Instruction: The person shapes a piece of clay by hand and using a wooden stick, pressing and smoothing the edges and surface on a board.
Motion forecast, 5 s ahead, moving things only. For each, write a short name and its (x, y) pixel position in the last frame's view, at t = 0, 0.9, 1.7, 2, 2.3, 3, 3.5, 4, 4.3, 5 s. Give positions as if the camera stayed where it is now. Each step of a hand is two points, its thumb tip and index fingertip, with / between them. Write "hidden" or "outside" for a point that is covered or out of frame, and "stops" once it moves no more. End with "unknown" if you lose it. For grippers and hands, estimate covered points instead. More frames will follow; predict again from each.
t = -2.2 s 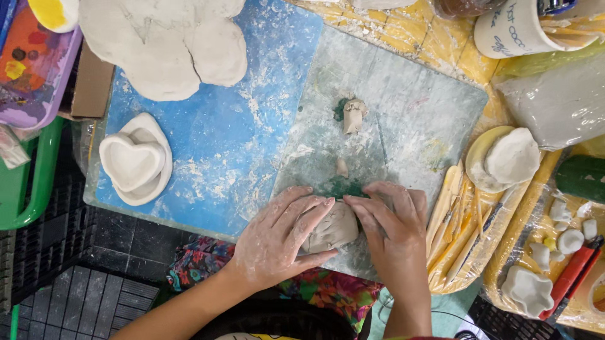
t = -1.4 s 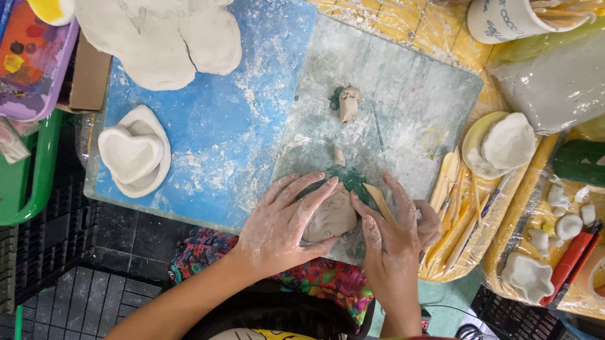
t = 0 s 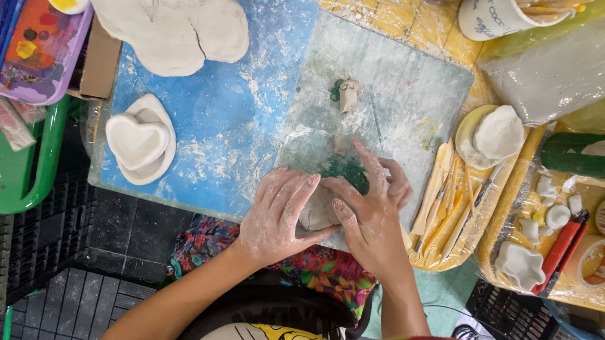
rectangular grey clay slab: (321, 207) (320, 206) (327, 203) (330, 202) (329, 205) (344, 216) stops
small tapered clay piece: (338, 144) (338, 144) (338, 144) (375, 170) (412, 196) (374, 192) (342, 172) (311, 153) stops
left hand: (332, 231)/(315, 177) (332, 228)/(317, 178) (333, 225)/(318, 183) (334, 232)/(321, 185) (326, 244)/(316, 191) (348, 220)/(355, 173) (349, 182)/(356, 167) (345, 258)/(342, 187) (344, 254)/(340, 191) (344, 256)/(338, 185)
right hand: (336, 203)/(327, 186) (340, 219)/(339, 196) (357, 179)/(368, 149) (339, 155)/(347, 137) (394, 170)/(401, 145) (375, 198)/(387, 193) (358, 189)/(368, 171) (350, 214)/(344, 186) (359, 216)/(345, 189) (368, 214)/(359, 194)

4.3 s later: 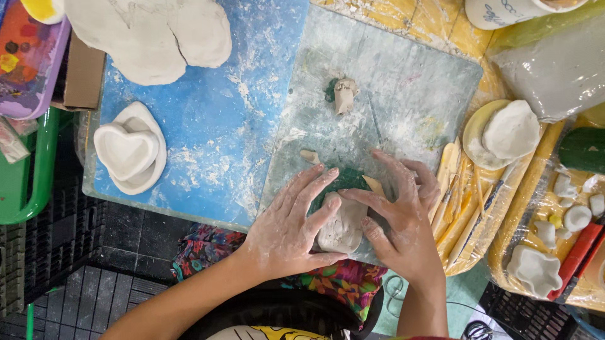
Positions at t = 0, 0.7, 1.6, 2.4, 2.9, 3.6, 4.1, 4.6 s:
small tapered clay piece: (310, 156) (310, 156) (310, 156) (310, 156) (310, 156) (310, 156) (307, 160) (299, 170)
left hand: (347, 261)/(340, 199) (348, 262)/(339, 191) (345, 262)/(343, 191) (348, 263)/(343, 191) (347, 266)/(344, 192) (333, 256)/(344, 192) (335, 255)/(331, 193) (325, 283)/(320, 213)
right hand: (363, 222)/(348, 193) (372, 220)/(362, 199) (340, 247)/(339, 217) (342, 254)/(345, 230) (339, 251)/(342, 227) (330, 249)/(334, 226) (326, 245)/(335, 216) (334, 243)/(339, 215)

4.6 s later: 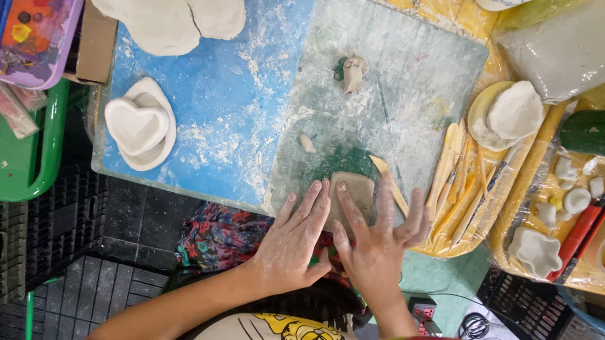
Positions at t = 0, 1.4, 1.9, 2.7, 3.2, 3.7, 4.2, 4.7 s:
rectangular grey clay slab: (349, 201) (349, 209) (351, 204) (352, 206) (349, 200) (348, 198) (352, 169) (358, 151)
wooden modelling knife: (395, 191) (395, 191) (395, 191) (395, 191) (407, 187) (397, 179) (395, 169) (397, 154)
left hand: (329, 265)/(324, 194) (296, 185)/(325, 120) (307, 154)/(345, 103) (327, 178)/(372, 137) (330, 238)/(357, 170) (334, 234)/(352, 161) (337, 201)/(352, 150) (300, 154)/(315, 127)
right hand: (338, 224)/(344, 196) (445, 201)/(403, 151) (447, 180)/(401, 134) (393, 182)/(408, 161) (397, 197)/(415, 177) (344, 230)/(379, 175) (343, 201)/(380, 151) (339, 195)/(389, 133)

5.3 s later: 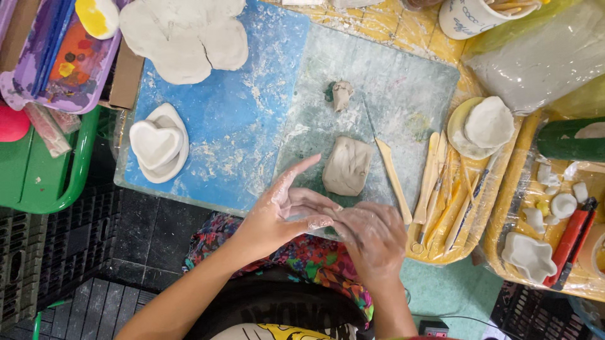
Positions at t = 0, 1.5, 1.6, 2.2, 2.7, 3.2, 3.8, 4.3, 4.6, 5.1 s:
rectangular grey clay slab: (347, 166) (347, 166) (350, 161) (347, 171) (333, 206) (325, 204) (332, 200) (355, 193) (350, 191) (349, 192)
small tapered clay piece: hidden (322, 169) (321, 166) (320, 178) (309, 218) hidden hidden hidden hidden hidden
left hand: (326, 222)/(317, 156) (316, 192)/(323, 164) (311, 196)/(318, 162) (307, 197)/(315, 169) (304, 212)/(307, 196) (293, 224)/(307, 215) (296, 223)/(310, 201) (319, 202)/(326, 178) (322, 201)/(315, 183) (318, 189)/(322, 175)
right hand: (332, 221)/(342, 212) (346, 196)/(371, 175) (346, 197)/(380, 165) (342, 210)/(371, 170) (321, 226)/(357, 196) (302, 205)/(344, 179) (308, 196)/(361, 167) (321, 197)/(385, 157) (318, 203)/(374, 163) (315, 211)/(371, 178)

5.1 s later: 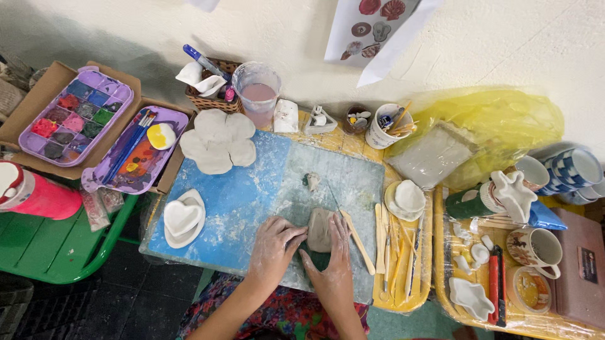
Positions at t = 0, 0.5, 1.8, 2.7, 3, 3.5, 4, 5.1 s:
left hand: (303, 240)/(305, 230) (304, 237)/(302, 229) (301, 242)/(302, 235) (301, 256)/(300, 235) (302, 247)/(301, 236) (301, 249)/(304, 236) (302, 253)/(300, 238) (290, 229)/(290, 210)
right hand: (302, 254)/(332, 220) (303, 251)/(337, 219) (307, 254)/(335, 228) (306, 253)/(335, 226) (305, 254)/(334, 227) (306, 254)/(333, 228) (307, 255)/(334, 229) (310, 194)/(321, 191)

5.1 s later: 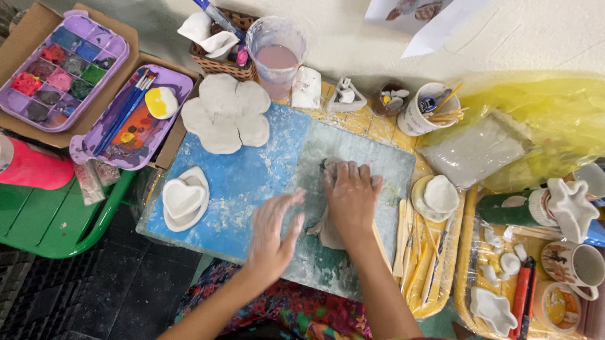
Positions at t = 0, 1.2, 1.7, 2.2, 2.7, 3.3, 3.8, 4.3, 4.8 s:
rough grey clay lump: (332, 167) (319, 178) (319, 178) (319, 178) (319, 178) (319, 178) (319, 178) (322, 184) (328, 236)
left hand: (301, 218)/(302, 194) (302, 229)/(308, 211) (303, 248)/(309, 224) (300, 260)/(307, 232) (302, 260)/(311, 235) (318, 292)/(315, 246) (312, 286)/(309, 235) (330, 205)/(324, 171) (343, 254)/(339, 195)
right hand: (324, 175)/(338, 173) (320, 251)/(329, 241) (313, 249)/(320, 241) (317, 250)/(339, 242) (315, 240)/(350, 214) (323, 251)/(349, 215) (327, 258)/(368, 214) (333, 258)/(376, 219) (335, 273)/(353, 241)

